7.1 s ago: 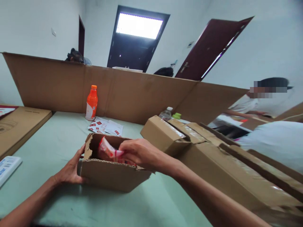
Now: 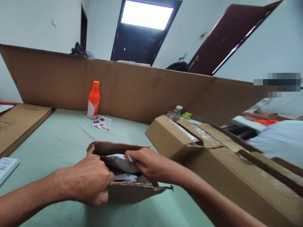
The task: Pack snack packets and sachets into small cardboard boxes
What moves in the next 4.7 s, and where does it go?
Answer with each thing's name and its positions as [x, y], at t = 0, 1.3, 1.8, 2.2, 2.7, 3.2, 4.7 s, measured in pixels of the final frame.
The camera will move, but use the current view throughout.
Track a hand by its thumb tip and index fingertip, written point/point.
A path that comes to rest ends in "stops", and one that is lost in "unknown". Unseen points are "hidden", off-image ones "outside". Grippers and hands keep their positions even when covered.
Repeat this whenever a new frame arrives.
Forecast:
white sachet with red squares: [121, 163] [120, 172] stops
white sachet with red squares: [102, 122] [104, 123] [106, 132] [118, 143] [121, 141] hidden [116, 163]
right hand: [135, 164]/[128, 169] [105, 134]/[106, 130] [108, 136]/[107, 126] [120, 151]/[118, 141] [120, 149]/[121, 144] unknown

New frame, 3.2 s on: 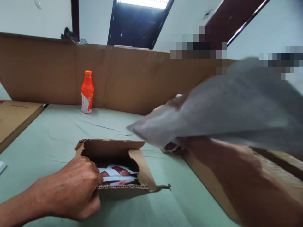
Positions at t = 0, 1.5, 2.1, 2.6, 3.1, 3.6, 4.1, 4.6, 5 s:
small cardboard box with torn flaps: [116, 169] [116, 171] [112, 169] [112, 171] [108, 168] [107, 170] [207, 195] [202, 169] [211, 173]
left hand: [89, 194]/[90, 197] [90, 187]/[99, 179] [80, 180]/[85, 162] [81, 173]/[83, 152] [82, 174]/[93, 158] [82, 174]/[95, 158] [121, 192]/[129, 174] [110, 190]/[115, 177] [111, 200]/[118, 182]

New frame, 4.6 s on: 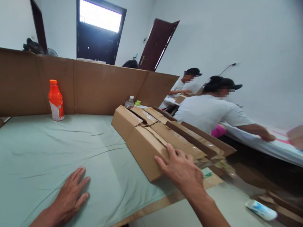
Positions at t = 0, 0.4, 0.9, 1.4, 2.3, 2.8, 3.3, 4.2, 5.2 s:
small cardboard box with torn flaps: [149, 151] [154, 153] [154, 153] [154, 153] [154, 153] [154, 153] [154, 153] [147, 165] [86, 204]
light green tablecloth: [66, 154] [66, 154] [66, 154] [66, 154] [90, 161] [84, 163] [76, 163] [60, 147] [60, 147]
left hand: [85, 192]/[90, 179] [87, 202]/[93, 182] [91, 223]/[95, 191] outside/[96, 198] [103, 220]/outside [113, 223]/outside [114, 225]/outside outside/[87, 202] outside/[46, 171]
right hand: [159, 153]/[167, 147] [126, 162]/[126, 148] [109, 173]/[108, 161] [121, 199]/[117, 181] [200, 175]/[196, 183] [202, 187]/[203, 188] [210, 184]/[206, 196] [149, 159]/[150, 161] [85, 195]/[77, 190]

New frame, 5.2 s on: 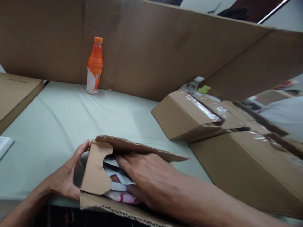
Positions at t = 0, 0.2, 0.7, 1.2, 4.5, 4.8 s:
small cardboard box with torn flaps: [121, 180] [121, 179] [122, 182] [123, 182] [18, 64] [18, 64]
pink snack packet: [123, 197] [123, 190] [121, 190] hidden [93, 87] [93, 87]
white sachet with red squares: [114, 165] [114, 164] [114, 169] [113, 172] [107, 95] [107, 95]
left hand: [92, 197]/[86, 140] [90, 196]/[87, 143] [93, 200]/[91, 144] [94, 198]/[92, 144] unknown
right hand: [128, 175]/[117, 167] [126, 173]/[121, 171] [125, 181]/[117, 169] [126, 179]/[114, 175] [193, 109]/[207, 100] [189, 110]/[184, 107]

